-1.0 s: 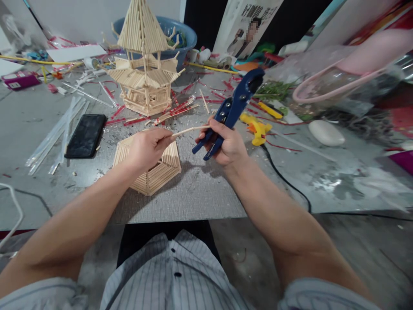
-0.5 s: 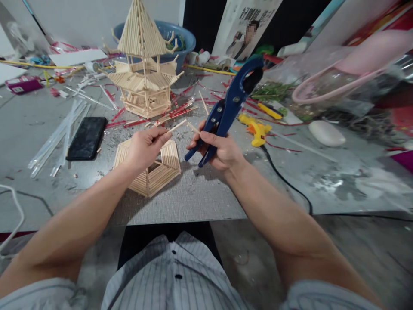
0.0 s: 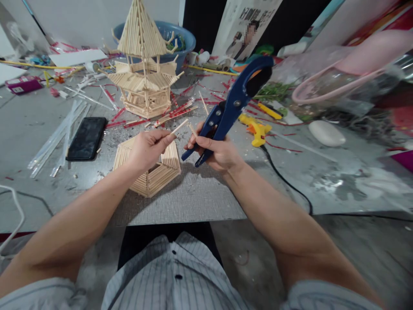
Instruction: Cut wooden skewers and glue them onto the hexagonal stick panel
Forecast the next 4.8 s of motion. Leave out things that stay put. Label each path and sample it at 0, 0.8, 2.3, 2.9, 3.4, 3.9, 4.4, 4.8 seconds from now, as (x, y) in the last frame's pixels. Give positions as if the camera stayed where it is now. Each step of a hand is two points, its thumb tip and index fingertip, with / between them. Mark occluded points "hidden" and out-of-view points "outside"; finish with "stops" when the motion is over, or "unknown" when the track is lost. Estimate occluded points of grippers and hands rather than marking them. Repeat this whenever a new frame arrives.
blue pipe cutter: (229, 107) (247, 100) (185, 129) (184, 132) (184, 132) (184, 133) (182, 134) (202, 117)
long wooden skewer: (170, 135) (151, 125) (123, 137) stops
short wooden skewer piece: (193, 131) (210, 119) (167, 127) (164, 129) (163, 130) (162, 131) (162, 129) (164, 129)
left hand: (174, 136)/(174, 146) (148, 130)/(151, 127) (164, 132)/(168, 128) (160, 136)/(164, 140) (162, 136)/(165, 139) (161, 136)/(164, 142) (165, 133)/(165, 139) (164, 130)/(166, 135)
right hand: (194, 139)/(197, 132) (204, 125)/(213, 121) (193, 147)/(189, 121) (193, 149)/(189, 126) (192, 150)/(188, 128) (193, 150)/(188, 133) (190, 150)/(189, 143) (200, 138)/(202, 114)

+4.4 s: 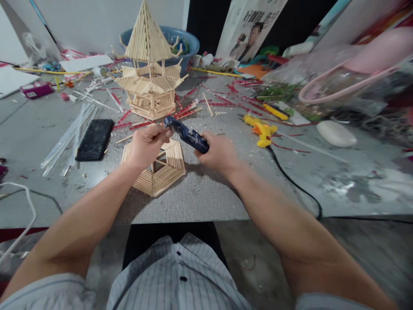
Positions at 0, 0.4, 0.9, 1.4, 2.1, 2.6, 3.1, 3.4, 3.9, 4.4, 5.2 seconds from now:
blue pipe cutter: (187, 134) (207, 118) (208, 133) (207, 130) (204, 132) stops
short wooden skewer piece: (168, 129) (170, 129) hidden hidden (167, 163) (166, 163) (166, 163) (165, 164) (165, 165) (165, 165) (151, 147)
left hand: (170, 134)/(171, 140) (170, 131)/(171, 136) (162, 155)/(160, 158) (164, 169)/(161, 170) (165, 169)/(160, 170) (164, 169)/(157, 172) (165, 169)/(155, 171) (164, 172)/(154, 173) (162, 172)/(154, 176) (162, 172)/(156, 174) (150, 151)/(148, 150)
right hand: (195, 150)/(194, 144) (205, 138)/(207, 115) (208, 139)/(216, 119) (205, 143)/(212, 125) (205, 146)/(208, 126) (206, 147)/(206, 126) (205, 147)/(206, 126) (205, 147)/(206, 127) (205, 148)/(205, 126) (206, 149)/(205, 126) (207, 148)/(208, 128)

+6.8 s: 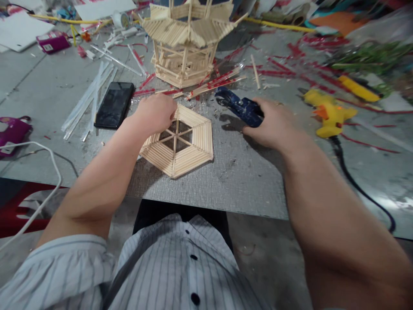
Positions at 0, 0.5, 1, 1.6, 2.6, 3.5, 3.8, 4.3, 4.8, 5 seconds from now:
blue pipe cutter: (242, 108) (242, 108) (261, 83) (288, 79) (233, 114) (225, 106) (225, 107) stops
short wooden skewer piece: hidden hidden (195, 100) (223, 117) (218, 126) (206, 104) (207, 104) (207, 105) hidden hidden
left hand: (168, 122)/(173, 118) (170, 121)/(172, 118) (199, 103)/(200, 93) (218, 117)/(208, 116) (212, 129)/(210, 128) (199, 109)/(211, 107) (199, 109)/(209, 107) (200, 108)/(205, 115) (204, 108)/(203, 116) (203, 108)/(203, 116)
right hand: (242, 129)/(250, 101) (241, 129)/(249, 100) (238, 115)/(243, 98) (231, 113)/(232, 110) (222, 130)/(218, 118) (234, 129)/(229, 98) (233, 129)/(227, 100) (229, 131)/(227, 110) (227, 128)/(227, 118) (226, 128)/(227, 119)

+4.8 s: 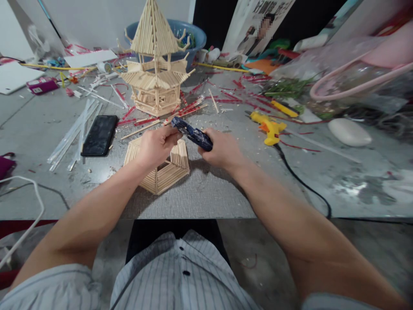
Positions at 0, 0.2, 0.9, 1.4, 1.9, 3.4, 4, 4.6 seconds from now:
right hand: (199, 148)/(198, 140) (198, 148)/(198, 141) (199, 148)/(199, 136) (198, 147)/(199, 142) (198, 146)/(200, 142) (200, 147)/(198, 128) stops

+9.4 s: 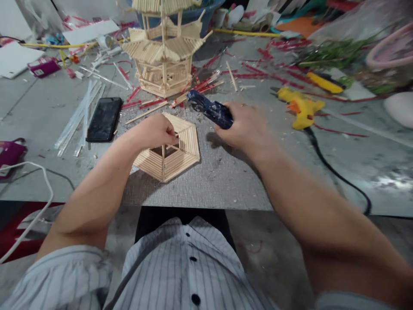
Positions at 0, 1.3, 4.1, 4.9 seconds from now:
blue pipe cutter: (212, 109) (212, 110) (205, 116) (205, 115)
short wooden skewer piece: (176, 135) (176, 147) (182, 115) (186, 115)
left hand: (174, 143)/(169, 144) (170, 152)/(167, 157) (187, 119)/(186, 125) (187, 118)/(187, 122)
right hand: (215, 125)/(215, 107) (213, 128)/(213, 110) (210, 133)/(207, 120) (210, 131)/(212, 125)

